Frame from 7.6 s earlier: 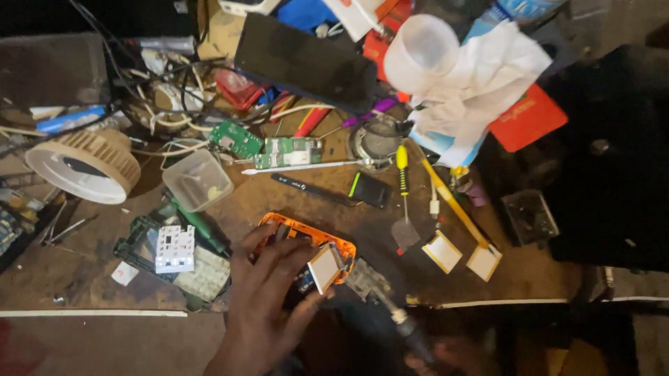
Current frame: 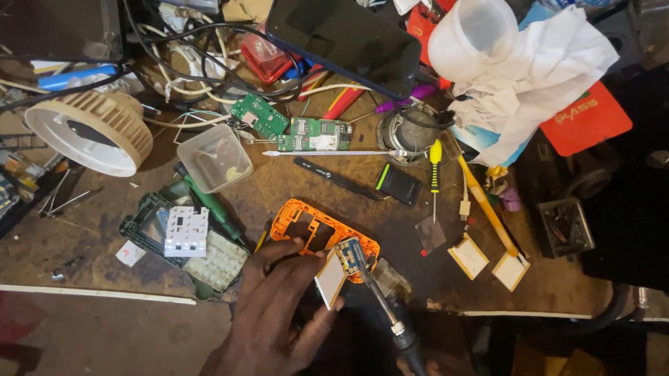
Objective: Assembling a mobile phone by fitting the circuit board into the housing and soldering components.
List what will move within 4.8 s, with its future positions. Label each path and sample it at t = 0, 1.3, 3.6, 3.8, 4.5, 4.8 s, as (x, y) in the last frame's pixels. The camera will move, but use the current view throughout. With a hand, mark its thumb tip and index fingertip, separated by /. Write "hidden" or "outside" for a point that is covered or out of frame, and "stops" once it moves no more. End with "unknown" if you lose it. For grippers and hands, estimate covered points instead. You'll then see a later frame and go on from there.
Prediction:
black battery with green stripe: (398, 184) (398, 184) (398, 184) (398, 184) (464, 226) (377, 334)
white LCD screen with yellow edges: (330, 279) (332, 279) (292, 224) (299, 217) stops
left hand: (335, 300)/(323, 262) (338, 300)/(324, 262) (303, 255)/(277, 200) (308, 242)/(287, 186) (301, 247)/(296, 196) (305, 256)/(291, 202)

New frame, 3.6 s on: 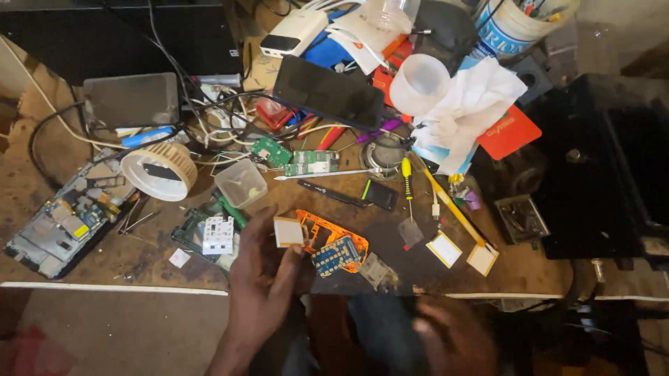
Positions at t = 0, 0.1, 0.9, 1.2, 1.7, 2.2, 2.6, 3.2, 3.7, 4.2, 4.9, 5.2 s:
black battery with green stripe: (380, 194) (380, 194) (426, 231) (362, 320) (371, 299) (397, 278) (369, 261) (327, 247) (326, 245) (326, 245) (327, 248) (329, 249)
blue phone circuit board: (334, 257) (334, 257) (334, 257) (334, 257) (339, 249) (329, 250) (327, 255) (329, 268) (327, 267) (327, 267) (326, 270) (329, 273)
left hand: (295, 250)/(276, 214) (299, 240)/(283, 205) (294, 246)/(290, 211) (298, 254)/(286, 215) (336, 270)/(328, 245) (324, 265)/(332, 255) (314, 264)/(326, 254) (313, 267)/(328, 253) (312, 264)/(326, 252) (313, 264)/(328, 253) (315, 267)/(332, 255) (317, 270)/(331, 251)
right hand: (426, 326)/(425, 308) (393, 284)/(393, 265) (424, 240)/(419, 230) (373, 324)/(370, 303) (380, 307)/(380, 288) (396, 284)/(409, 244) (379, 254)/(376, 243) (337, 246)/(330, 226) (335, 248)/(319, 234) (333, 252)/(318, 237) (335, 260)/(329, 255) (324, 286)/(332, 259)

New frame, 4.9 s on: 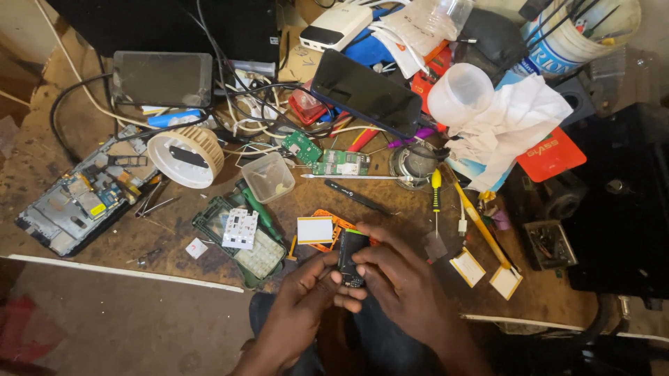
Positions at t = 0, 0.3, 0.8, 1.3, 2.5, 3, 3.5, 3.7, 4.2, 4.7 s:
black battery with green stripe: (353, 253) (355, 254) (354, 254) (373, 241) hidden hidden hidden hidden hidden hidden
blue phone circuit board: (352, 277) (354, 280) (353, 279) (378, 261) (389, 231) stops
right hand: (365, 268)/(357, 262) (349, 293)/(360, 266) (358, 284)/(361, 266) (374, 278)/(383, 253) (407, 246)/(403, 225) stops

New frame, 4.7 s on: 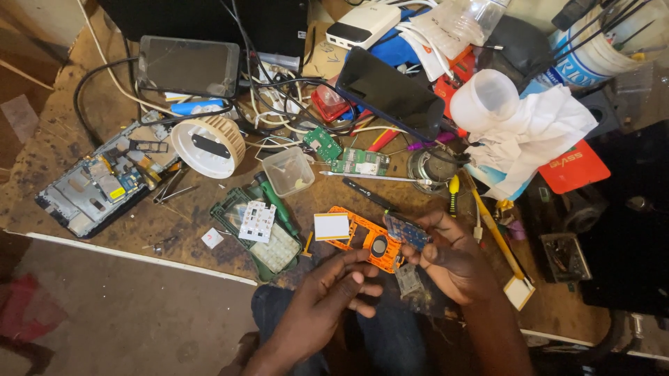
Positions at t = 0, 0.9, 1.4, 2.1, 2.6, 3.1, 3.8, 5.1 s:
left hand: (357, 274)/(371, 253) (358, 274)/(372, 253) (358, 274)/(371, 253) (357, 274)/(371, 254) (358, 273)/(371, 254) (358, 273)/(372, 254) (380, 271)/(383, 234) (409, 278)/(397, 235)
right hand: (426, 249)/(420, 229) (426, 249)/(421, 229) (426, 249)/(422, 228) (426, 250)/(421, 229) (427, 249)/(420, 227) (427, 249)/(421, 229) (427, 248)/(422, 228) (425, 224)/(407, 201)

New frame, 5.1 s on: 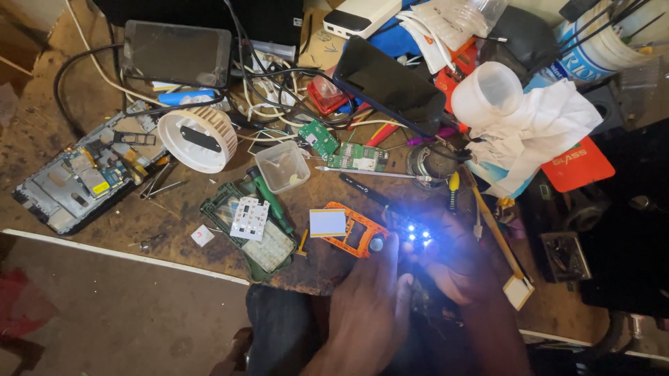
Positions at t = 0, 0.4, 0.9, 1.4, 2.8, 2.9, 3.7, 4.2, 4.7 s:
black battery with green stripe: hidden hidden hidden hidden hidden hidden (387, 252) (365, 187) (365, 187)
blue phone circuit board: (412, 232) (412, 231) (412, 230) (413, 230) (412, 231) (409, 236) (375, 264) (378, 259) (414, 246)
left hand: (406, 279)/(394, 234) (405, 288)/(399, 292) (389, 285)/(400, 268) (395, 285)/(398, 271) (375, 284)/(358, 305) (380, 278)/(374, 291) (366, 259)/(373, 255) (373, 266)/(376, 264) (388, 281)/(395, 270)
right hand: (422, 222)/(405, 198) (416, 231)/(408, 202) (417, 234)/(410, 202) (419, 208)/(400, 194) (414, 243)/(406, 202) (406, 251)/(408, 211) (401, 243)/(401, 225) (395, 208)/(395, 190) (429, 269)/(432, 245)

